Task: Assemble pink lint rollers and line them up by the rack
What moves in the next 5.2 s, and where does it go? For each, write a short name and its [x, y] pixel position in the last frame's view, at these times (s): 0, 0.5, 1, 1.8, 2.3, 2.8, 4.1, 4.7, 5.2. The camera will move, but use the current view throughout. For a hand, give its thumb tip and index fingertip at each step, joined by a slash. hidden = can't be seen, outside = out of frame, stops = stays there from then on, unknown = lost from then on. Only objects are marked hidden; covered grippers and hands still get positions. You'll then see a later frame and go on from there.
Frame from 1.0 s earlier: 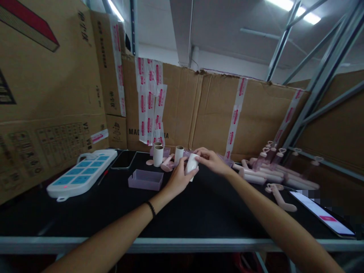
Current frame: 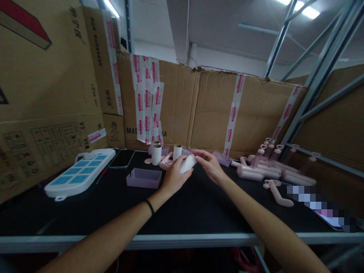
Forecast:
white lint paper roll: [188, 164] [186, 163] [186, 162] [182, 167] [181, 165] [184, 165] [186, 163] [186, 162] [191, 175]
pink round end cap: [193, 157] [189, 155] [187, 155] [182, 154] hidden hidden hidden hidden hidden
pink round end cap: hidden hidden hidden hidden [196, 177] [192, 177] [199, 170] [197, 170] [190, 191]
left hand: [191, 170]/[190, 158] [190, 168]/[189, 156] [191, 167]/[188, 151] [189, 161]/[183, 154] [184, 158]/[179, 155] [188, 160]/[179, 153] [192, 161]/[180, 153] [191, 161]/[182, 154] [194, 171]/[195, 157]
right hand: [196, 157]/[194, 151] [193, 159]/[189, 154] [190, 165]/[187, 153] [203, 158]/[207, 158] [195, 177]/[194, 176] [191, 183]/[192, 166] [199, 171]/[199, 163] [197, 175]/[197, 165] [187, 196]/[194, 156]

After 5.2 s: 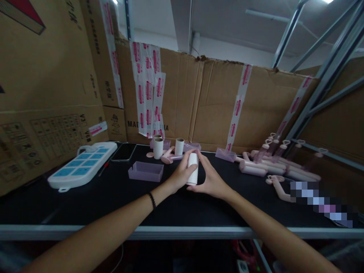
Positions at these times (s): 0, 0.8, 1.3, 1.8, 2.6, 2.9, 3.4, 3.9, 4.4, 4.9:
white lint paper roll: [193, 169] [193, 169] [193, 168] [190, 164] [189, 164] [191, 163] [202, 155] [206, 162] [207, 165] [209, 167]
pink roller frame: [282, 192] [282, 192] [282, 192] [263, 182] [228, 163] [208, 159] [218, 151] [217, 153] [215, 162] [218, 167]
left hand: [197, 165]/[197, 151] [196, 163]/[194, 154] [197, 162]/[194, 155] [194, 159]/[190, 151] [192, 156]/[189, 153] [193, 155]/[189, 152] [205, 149]/[199, 145] [210, 155]/[206, 148] [214, 162]/[210, 152] [217, 166]/[212, 154]

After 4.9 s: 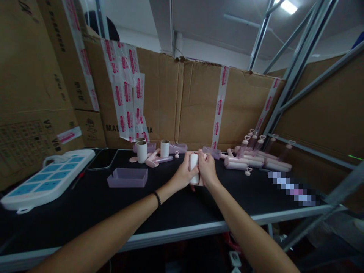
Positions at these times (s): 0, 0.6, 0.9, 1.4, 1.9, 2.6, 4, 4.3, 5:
white lint paper roll: [194, 168] [194, 166] [195, 166] [195, 166] [175, 155] [178, 157] [169, 154] [170, 156] [172, 156]
pink roller frame: [201, 168] [201, 165] [200, 162] [201, 162] [183, 152] [183, 153] [176, 153] [177, 154] [179, 155]
translucent purple handle: [165, 159] [165, 159] [165, 159] [165, 159] hidden hidden [195, 150] [195, 151] [193, 155]
left hand: [200, 167]/[196, 155] [200, 167]/[193, 145] [201, 170]/[195, 144] [200, 170]/[196, 145] [180, 150]/[172, 145] [183, 151]/[175, 145] [174, 148]/[167, 142] [176, 149]/[170, 142] [180, 150]/[173, 142]
right hand: [200, 150]/[198, 155] [203, 150]/[199, 153] [204, 151]/[201, 154] [203, 152]/[202, 155] [182, 163]/[185, 151] [195, 156]/[188, 153] [202, 152]/[200, 150] [200, 154]/[200, 149] [201, 152]/[200, 156]

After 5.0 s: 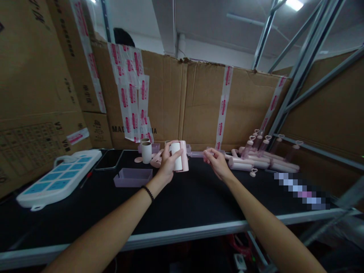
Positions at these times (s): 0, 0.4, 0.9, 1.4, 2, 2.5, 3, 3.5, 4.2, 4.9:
white lint paper roll: [176, 156] [176, 156] [177, 157] [177, 156] [178, 157] [200, 171] [202, 172] [200, 171] [196, 161] [191, 162]
pink roller frame: [184, 155] [184, 156] [185, 156] [184, 155] [185, 156] [202, 163] [203, 165] [202, 163] [196, 153] [190, 154]
translucent purple handle: [197, 155] [198, 155] [199, 154] [198, 154] [199, 155] [208, 149] [208, 151] [208, 149] [196, 137] [186, 138]
left hand: [184, 151]/[177, 142] [184, 150]/[177, 142] [186, 152]/[178, 142] [185, 150]/[177, 142] [186, 150]/[178, 145] [201, 162]/[195, 159] [202, 163]/[199, 163] [202, 161]/[198, 161] [194, 153]/[191, 153] [191, 151]/[189, 152]
right hand: [205, 152]/[204, 156] [203, 155]/[202, 152] [202, 156]/[202, 152] [201, 156]/[201, 152] [202, 155]/[202, 153] [211, 145]/[207, 145] [211, 146]/[206, 146] [211, 146]/[207, 147] [208, 149]/[202, 143] [203, 157]/[201, 153]

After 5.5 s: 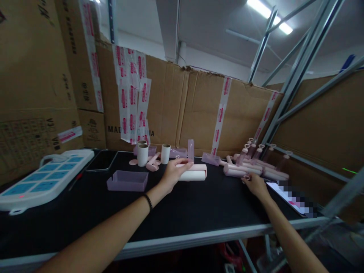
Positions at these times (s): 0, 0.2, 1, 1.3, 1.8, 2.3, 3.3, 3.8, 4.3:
white lint paper roll: [193, 175] [194, 179] [194, 184] [192, 188] [182, 195] [180, 196] [180, 200] [178, 183] [184, 176]
pink roller frame: [194, 167] [195, 171] [198, 177] [196, 181] [190, 189] [187, 190] [188, 194] [182, 174] [185, 166]
translucent purple handle: [191, 150] [197, 155] [190, 164] [191, 164] [191, 159] [192, 159] [194, 163] [175, 149] [172, 154]
pink heart loop cap: [245, 180] [247, 173] [194, 153] [194, 154] [192, 151] [193, 153] [196, 157] [176, 137] [165, 140]
left hand: [193, 163]/[192, 162] [196, 167]/[195, 165] [193, 175]/[194, 168] [194, 171]/[192, 168] [194, 165]/[188, 162] [194, 164]/[187, 162] [196, 167]/[191, 164] [181, 148]/[180, 155] [176, 145]/[178, 156]
right hand: [244, 179]/[246, 180] [241, 172]/[245, 177] [198, 149]/[198, 152] [196, 150]/[197, 153] [196, 146]/[192, 152] [198, 146]/[193, 151] [200, 151]/[194, 156] [204, 162]/[196, 157] [175, 180]/[178, 172]

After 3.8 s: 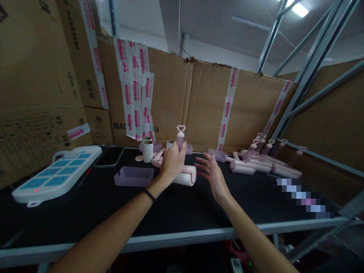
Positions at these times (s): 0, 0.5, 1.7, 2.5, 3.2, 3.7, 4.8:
white lint paper roll: [183, 179] [189, 172] [200, 156] [193, 151] [195, 143] [192, 141] [195, 176]
pink roller frame: [187, 170] [190, 161] [195, 148] [186, 144] [187, 135] [184, 133] [197, 168]
translucent purple handle: [180, 144] [177, 149] [182, 141] [171, 143] [167, 131] [165, 127] [195, 152]
pink heart loop cap: [181, 131] [170, 134] [169, 131] [153, 137] [145, 122] [143, 114] [195, 135]
translucent purple roller cover: [134, 177] [134, 177] [134, 177] [134, 177] [134, 177] [132, 179] [191, 185]
left hand: [186, 143]/[185, 151] [180, 140]/[183, 151] [198, 152]/[197, 150] [191, 149]/[186, 146] [190, 143]/[185, 139] [187, 140]/[183, 136] [195, 172]/[197, 168]
right hand: [211, 157]/[202, 153] [181, 176]/[184, 168] [215, 147]/[212, 148] [223, 161]/[220, 155] [178, 175]/[176, 165] [152, 193]/[153, 175] [200, 192]/[197, 171]

